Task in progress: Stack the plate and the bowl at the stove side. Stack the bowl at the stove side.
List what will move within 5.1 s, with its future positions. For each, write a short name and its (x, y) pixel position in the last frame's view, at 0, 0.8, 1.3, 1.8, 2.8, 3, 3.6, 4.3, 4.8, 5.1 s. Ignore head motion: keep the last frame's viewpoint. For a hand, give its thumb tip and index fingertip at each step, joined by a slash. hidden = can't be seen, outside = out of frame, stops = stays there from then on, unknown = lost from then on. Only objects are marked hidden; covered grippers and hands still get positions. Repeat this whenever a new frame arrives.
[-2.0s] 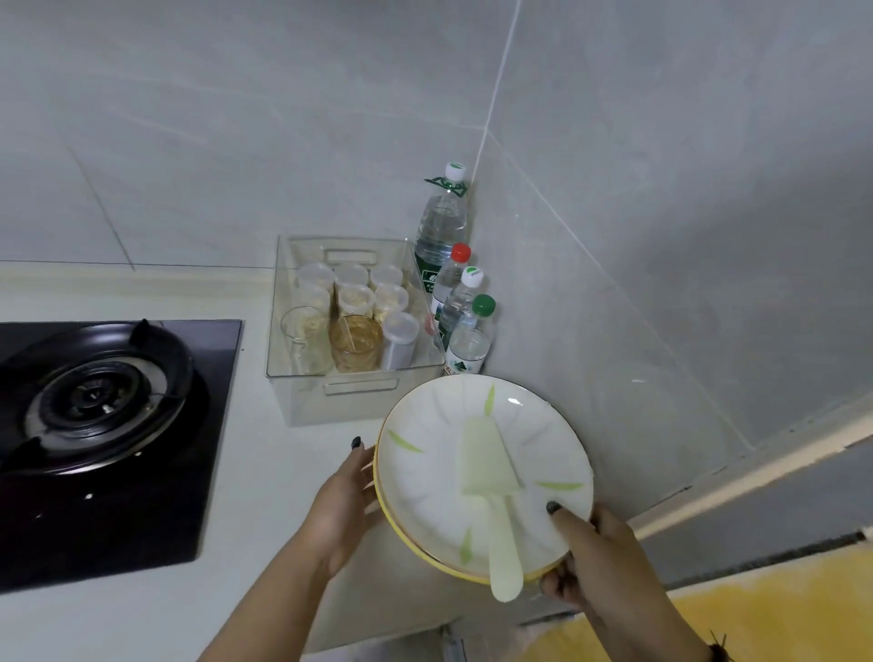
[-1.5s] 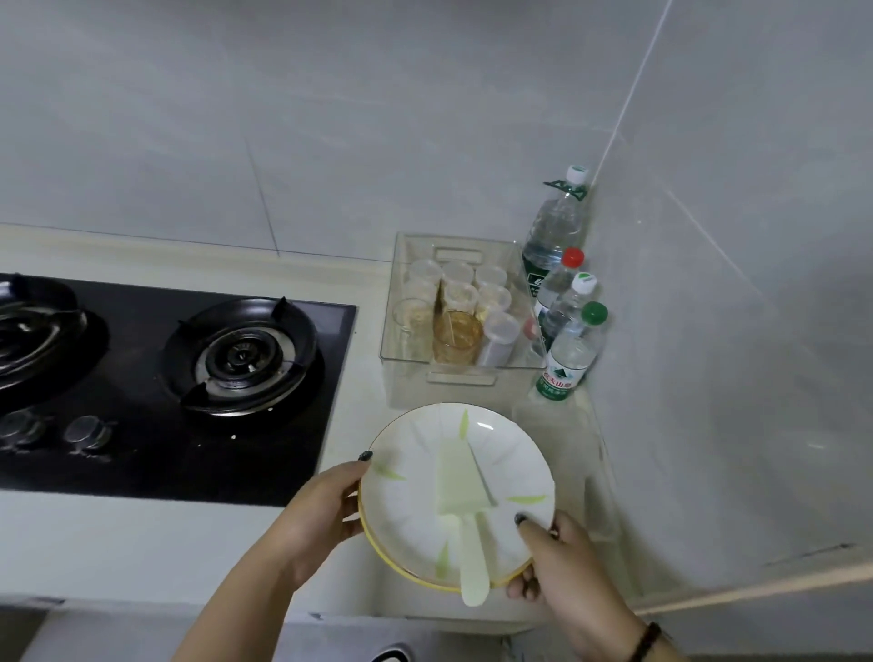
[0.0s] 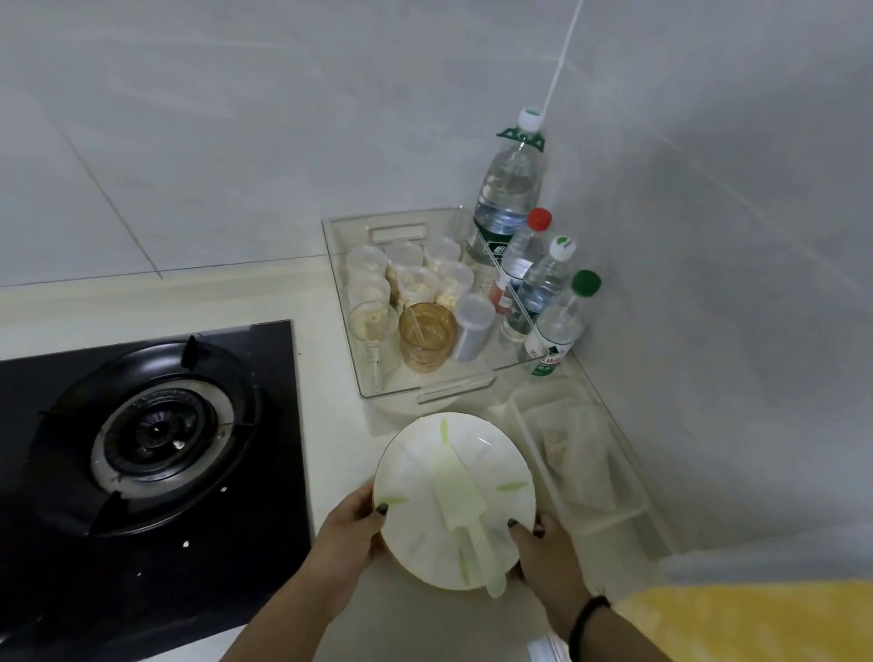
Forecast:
white plate with yellow rim and green leaf pattern: (454, 501) (461, 502) (472, 510) (472, 510) hidden hidden hidden hidden hidden hidden
left hand: (389, 519)/(406, 479) (368, 561)/(373, 533) outside outside unknown
right hand: (510, 525)/(511, 525) (507, 545)/(523, 503) (515, 640)/(504, 639) outside unknown

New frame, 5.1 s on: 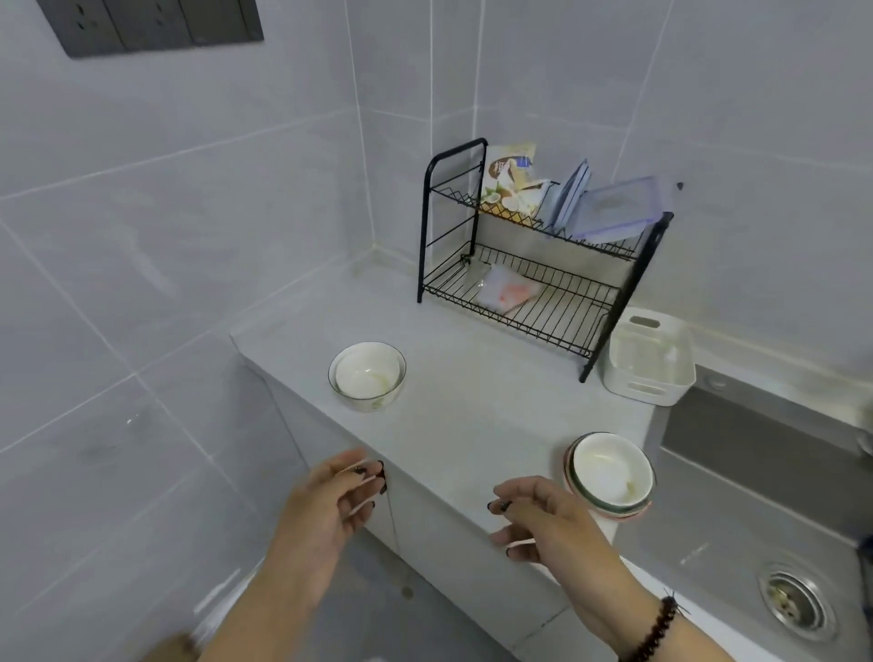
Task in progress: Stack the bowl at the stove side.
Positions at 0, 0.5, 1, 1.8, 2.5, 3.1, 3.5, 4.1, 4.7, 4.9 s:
stack of white bowls with thin dark rim: (368, 375) (368, 375) (369, 377) (503, 387) (521, 407) (515, 404) (497, 387) (476, 362) (573, 455) (653, 547)
stack of small bowls with red and green rims: (608, 475) (608, 475) (608, 475) (608, 475) (607, 476) (601, 476) (579, 467) (558, 432) (658, 587) outside
left hand: (358, 480)/(369, 455) (326, 381)/(328, 376) (346, 370)/(356, 377) (473, 375)/(486, 385) (493, 395)/(511, 410) (490, 393)/(506, 406) (471, 372)/(483, 387) (455, 349)/(460, 355) (552, 432)/(557, 442) (624, 511)/(635, 525)
right hand: (510, 511)/(493, 499) (408, 384)/(405, 383) (393, 375)/(387, 372) (565, 405)/(550, 401) (645, 497)/(631, 475) (631, 500)/(631, 474) (594, 499)/(605, 469) (551, 464)/(572, 436) (636, 631)/(681, 610) outside

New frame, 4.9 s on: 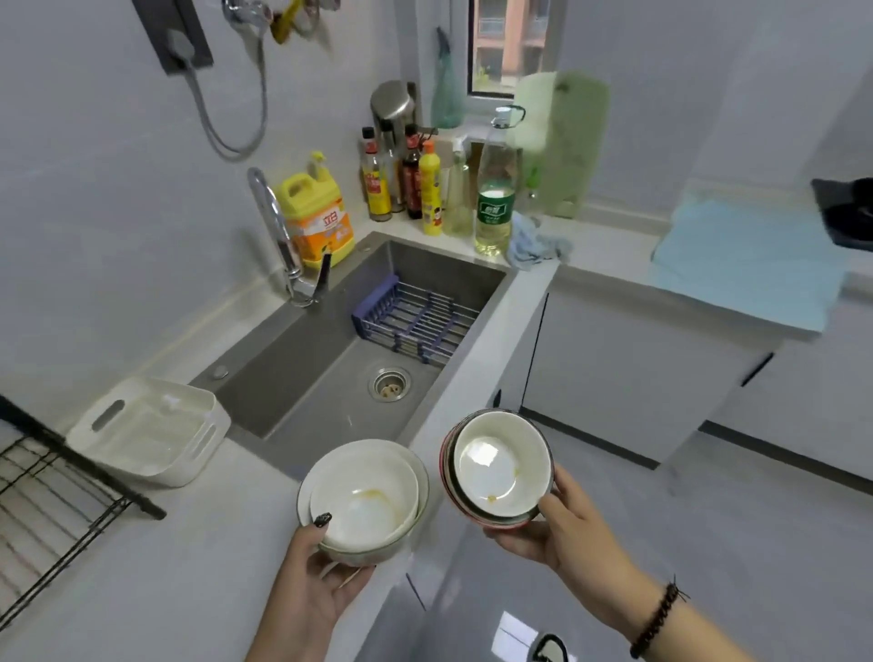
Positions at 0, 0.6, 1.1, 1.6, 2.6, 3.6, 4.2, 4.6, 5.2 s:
stack of white bowls with thin dark rim: (363, 501) (623, 386) (737, 302) (836, 255) outside outside outside outside outside
stack of small bowls with red and green rims: (496, 468) (752, 396) (855, 333) outside outside outside outside outside outside
left hand: (330, 523)/(343, 515) (596, 394)/(602, 393) (722, 300)/(704, 306) (806, 251)/(808, 255) outside outside outside outside outside
right hand: (527, 499)/(511, 458) (783, 426)/(770, 392) outside outside outside outside unknown

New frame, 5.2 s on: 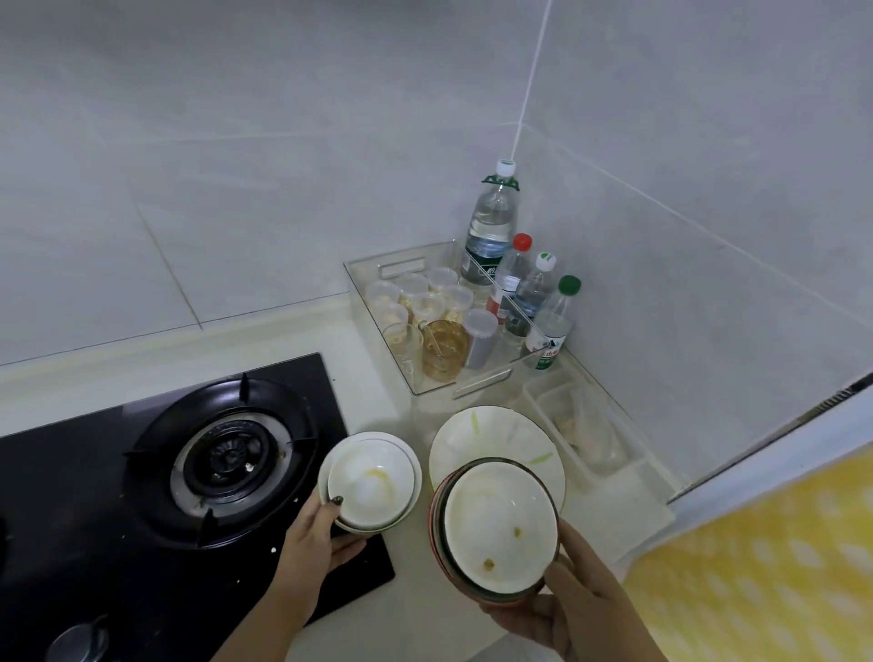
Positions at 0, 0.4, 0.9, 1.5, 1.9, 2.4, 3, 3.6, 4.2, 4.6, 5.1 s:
pale green spatula: (502, 445) (502, 445) (502, 445) (502, 445) (502, 445) (502, 445) (502, 445) (498, 473) (408, 476) (424, 481) (498, 443)
stack of white bowls with thin dark rim: (370, 482) (345, 520) (321, 532) (311, 577) (324, 575) (332, 576) (335, 574) (335, 580) (328, 578) (328, 581) (419, 550)
stack of small bowls with red and green rims: (495, 530) (449, 527) (387, 505) (336, 510) (331, 508) (336, 519) (337, 519) (340, 524) (336, 521) (341, 522) (426, 490)
left hand: (339, 503)/(346, 477) (307, 547)/(318, 513) (297, 538)/(306, 520) (276, 501)/(299, 510) (305, 501)/(316, 520) (315, 508)/(315, 513) (286, 504)/(292, 514) (283, 538)/(296, 503) (274, 491)/(312, 504) (292, 496)/(313, 496) (384, 468)/(395, 468)
right hand: (530, 567)/(516, 512) (482, 561)/(470, 510) (418, 533)/(403, 493) (369, 529)/(358, 492) (373, 523)/(351, 493) (379, 536)/(355, 508) (439, 483)/(426, 471) (504, 505)/(514, 474) (393, 494)/(408, 528) (395, 486)/(396, 515) (483, 455)/(471, 483)

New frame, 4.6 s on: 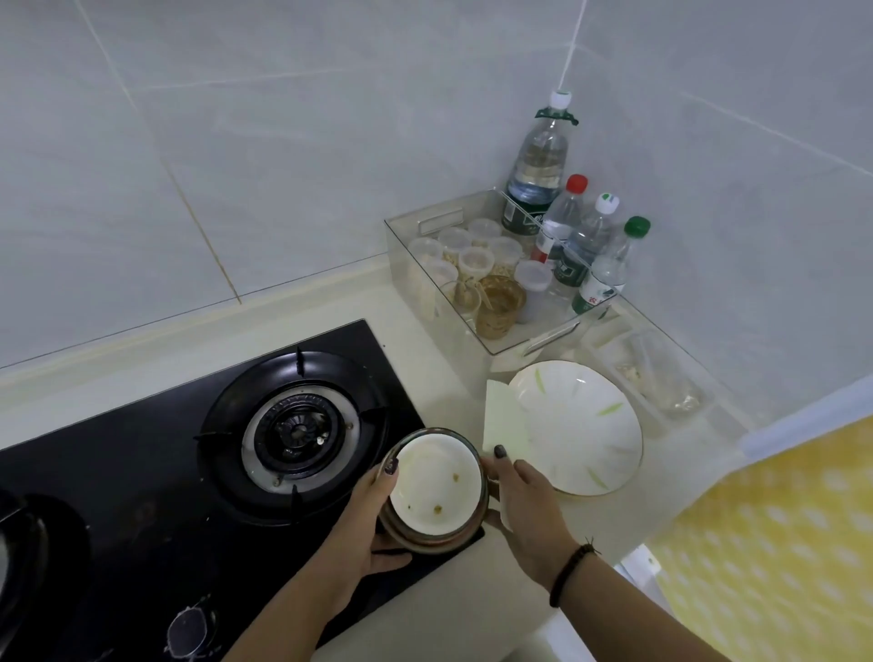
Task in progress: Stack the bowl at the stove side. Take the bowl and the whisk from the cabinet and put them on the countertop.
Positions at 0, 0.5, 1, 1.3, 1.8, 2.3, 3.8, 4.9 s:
pale green spatula: (506, 440) (608, 387) (653, 338) (648, 338) (649, 349) (631, 379) (643, 411) (836, 555)
stack of white bowls with thin dark rim: (431, 545) (521, 507) (577, 448) (583, 449) (582, 451) (578, 451) (589, 444) (589, 444)
stack of small bowls with red and green rims: (435, 487) (520, 450) (571, 400) (575, 401) (575, 404) (574, 404) (581, 398) (581, 398)
left hand: (393, 467)/(402, 464) (475, 430)/(482, 430) (536, 391)/(540, 402) (541, 392)/(543, 400) (540, 393)/(542, 397) (529, 398)/(537, 406) (547, 430)/(548, 429) (562, 457)/(582, 444)
right hand: (486, 448)/(485, 475) (579, 410)/(572, 438) (622, 359)/(619, 383) (625, 356)/(617, 391) (627, 370)/(624, 401) (639, 398)/(637, 410) (640, 432)/(631, 417) (766, 409)/(764, 388)

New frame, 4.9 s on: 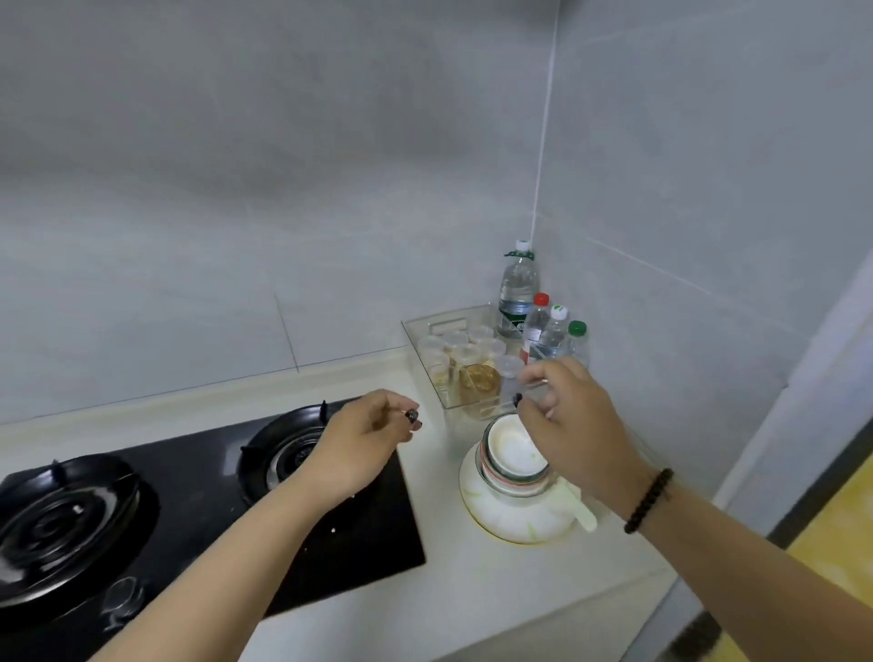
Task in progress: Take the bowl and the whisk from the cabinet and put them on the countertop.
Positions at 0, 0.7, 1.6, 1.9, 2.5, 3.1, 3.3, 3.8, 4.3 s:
left hand: (403, 417)/(417, 414) (463, 44)/(454, 86) outside outside outside outside outside outside outside
right hand: (524, 401)/(516, 385) outside outside outside outside outside outside outside outside

